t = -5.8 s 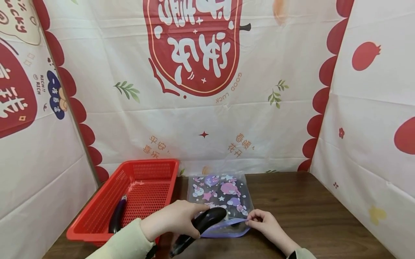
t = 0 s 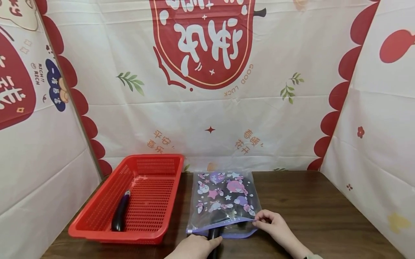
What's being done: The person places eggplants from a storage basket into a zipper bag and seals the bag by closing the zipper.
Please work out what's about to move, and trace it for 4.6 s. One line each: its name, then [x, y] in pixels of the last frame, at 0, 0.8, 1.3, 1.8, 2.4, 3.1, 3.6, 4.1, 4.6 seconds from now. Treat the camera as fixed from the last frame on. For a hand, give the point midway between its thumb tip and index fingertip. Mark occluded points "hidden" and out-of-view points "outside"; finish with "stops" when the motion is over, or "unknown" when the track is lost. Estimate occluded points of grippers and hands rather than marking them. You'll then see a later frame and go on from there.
dark glossy eggplant: [215, 232] [217, 228] [218, 224] [218, 218] [220, 211] [221, 208] [221, 207] [222, 205] [222, 203]
left hand: [226, 249] [228, 244] [230, 243] [231, 238] [229, 233] [231, 227] [231, 232] [232, 234] [234, 228]

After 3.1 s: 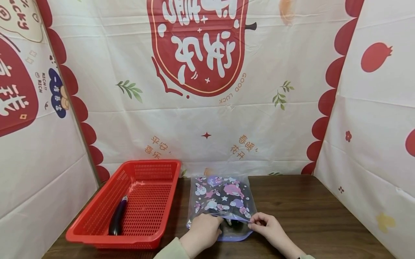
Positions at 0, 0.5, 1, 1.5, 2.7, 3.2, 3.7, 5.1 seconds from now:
left hand: [227, 230] [228, 234] [228, 236] [230, 231] [234, 242] [231, 258] [211, 246] [151, 199]

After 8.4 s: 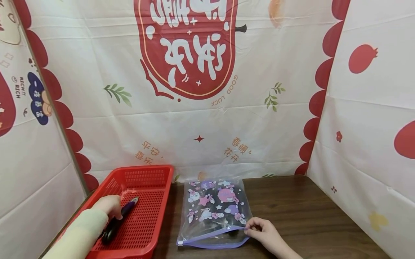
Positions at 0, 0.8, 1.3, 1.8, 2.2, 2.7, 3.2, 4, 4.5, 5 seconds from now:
purple-necked eggplant: [118, 219] [130, 209] [129, 210] [130, 210] [130, 209] [129, 209] [129, 208] [126, 208] stops
left hand: [129, 213] [139, 207] [138, 206] [137, 209] [136, 211] [136, 213] [136, 211] [132, 208] stops

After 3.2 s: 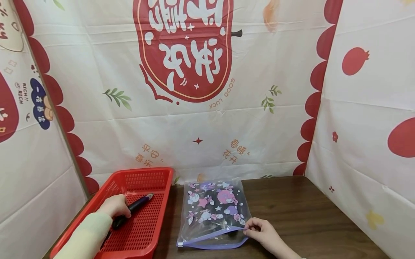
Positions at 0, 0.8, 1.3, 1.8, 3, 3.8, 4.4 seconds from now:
purple-necked eggplant: [130, 210] [126, 210] [125, 212] [124, 210] [123, 205] stops
left hand: [136, 213] [133, 211] [132, 212] [130, 211] [127, 208] stops

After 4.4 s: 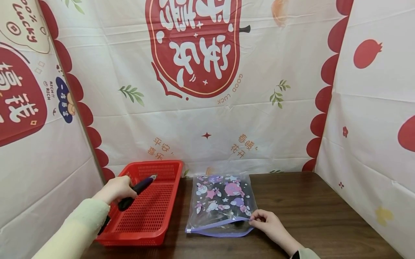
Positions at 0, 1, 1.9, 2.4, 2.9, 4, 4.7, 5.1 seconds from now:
purple-necked eggplant: [136, 191] [141, 190] [147, 190] [151, 188] [158, 189] [174, 200] [189, 223] [197, 245]
left hand: [139, 197] [146, 195] [153, 192] [158, 189] [166, 189] [183, 199] [197, 224] [206, 243]

